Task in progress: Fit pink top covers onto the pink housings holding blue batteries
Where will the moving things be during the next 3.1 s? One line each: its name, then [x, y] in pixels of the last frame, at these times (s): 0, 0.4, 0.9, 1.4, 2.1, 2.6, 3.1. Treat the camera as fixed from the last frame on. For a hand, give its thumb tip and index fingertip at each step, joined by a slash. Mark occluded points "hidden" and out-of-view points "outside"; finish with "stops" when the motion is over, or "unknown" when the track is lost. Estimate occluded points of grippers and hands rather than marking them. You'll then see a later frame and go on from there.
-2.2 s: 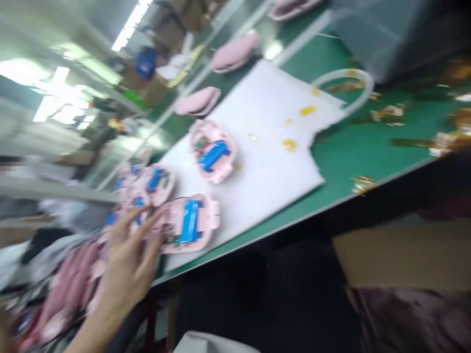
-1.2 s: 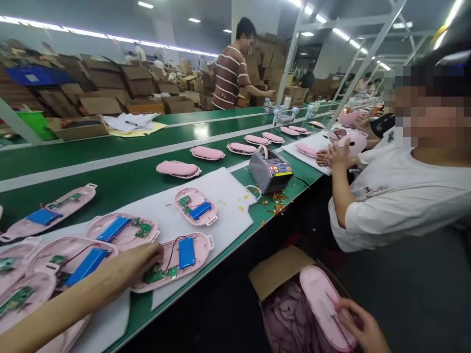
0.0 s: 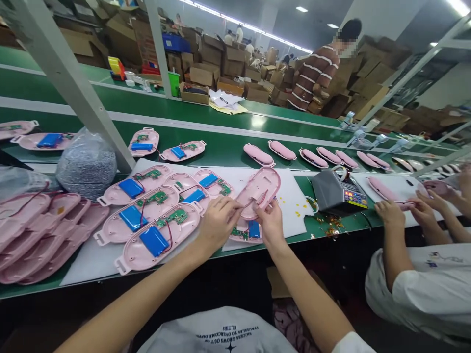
pink oval top cover: [258, 192] [264, 197] [264, 194] [249, 197] [241, 212] [238, 207] hidden
left hand: [241, 210]/[244, 208] [237, 207]/[240, 205] [237, 211]/[241, 211] [233, 208]/[220, 202] [232, 212]/[231, 204] unknown
right hand: [255, 207]/[264, 200] [251, 208]/[259, 201] [249, 206]/[254, 200] [259, 202]/[270, 191] [235, 207]/[238, 207] [275, 194]/[272, 189] [352, 204]/[348, 208]

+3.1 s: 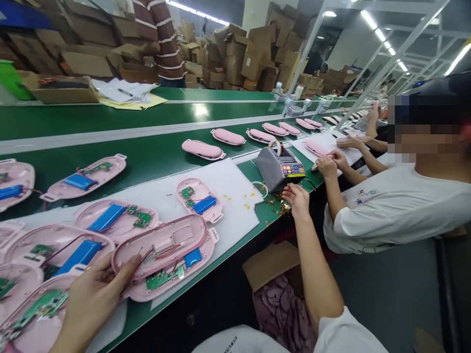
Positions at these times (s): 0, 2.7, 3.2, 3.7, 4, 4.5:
pink housing with blue battery: [85, 178] [85, 178] [138, 261] [175, 243] [187, 243] [186, 263]
pink oval top cover: hidden hidden hidden outside [328, 285] [208, 238]

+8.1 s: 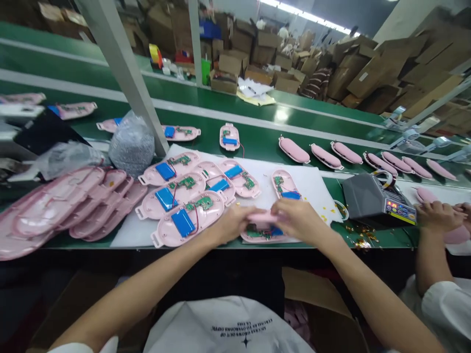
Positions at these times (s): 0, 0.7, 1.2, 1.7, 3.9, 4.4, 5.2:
pink housing with blue battery: [266, 230] [259, 149] [295, 153] stops
pink oval top cover: [263, 217] [260, 143] [296, 148] stops
pink housing with blue battery: [230, 136] [225, 135] [226, 138] [276, 190] [317, 182] stops
pink housing with blue battery: [179, 132] [179, 132] [179, 132] [179, 132] [179, 132] [253, 222] [267, 228]
left hand: [253, 216]/[266, 212] [231, 118]/[226, 119] [218, 126]/[212, 96] [278, 189]/[261, 162] unknown
right hand: [272, 219]/[269, 214] [260, 153]/[272, 144] [290, 151]/[289, 147] [315, 203]/[302, 201] unknown

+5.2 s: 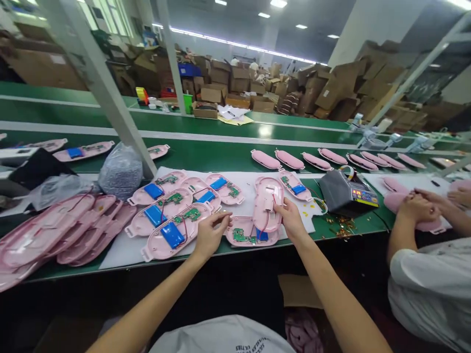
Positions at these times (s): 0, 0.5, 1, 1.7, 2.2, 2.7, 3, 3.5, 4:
pink oval top cover: [268, 204] [258, 199] [258, 208] [246, 208] [246, 201] [245, 203] [251, 203] [241, 207] [240, 208]
left hand: [231, 215]/[233, 213] [240, 223]/[245, 221] [242, 227]/[247, 227] [241, 212]/[230, 201] [238, 203]/[232, 200] [237, 204]/[231, 206] [242, 208]/[242, 203] [238, 212]/[241, 205] [238, 215]/[241, 208]
right hand: [273, 204]/[272, 199] [257, 205]/[263, 196] [256, 212]/[265, 205] [246, 202]/[250, 183] [346, 191]/[337, 197] [345, 201]/[344, 206] [268, 196]/[268, 202] [245, 202]/[244, 205] [240, 204]/[244, 205]

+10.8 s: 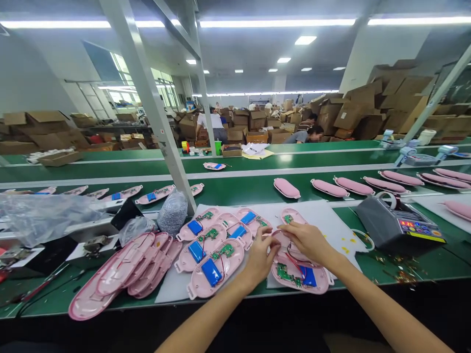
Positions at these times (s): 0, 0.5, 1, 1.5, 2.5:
pink oval top cover: [293, 245] [290, 238] [283, 235] [288, 232] [287, 233]
left hand: [276, 243]/[278, 244] [281, 237]/[272, 230] [281, 235]/[277, 234] [280, 232]/[272, 233] [279, 233]/[272, 233]
right hand: [286, 231]/[277, 228] [284, 229]/[283, 230] [286, 230]/[284, 220] [414, 223]/[410, 231] [397, 242]/[400, 239]

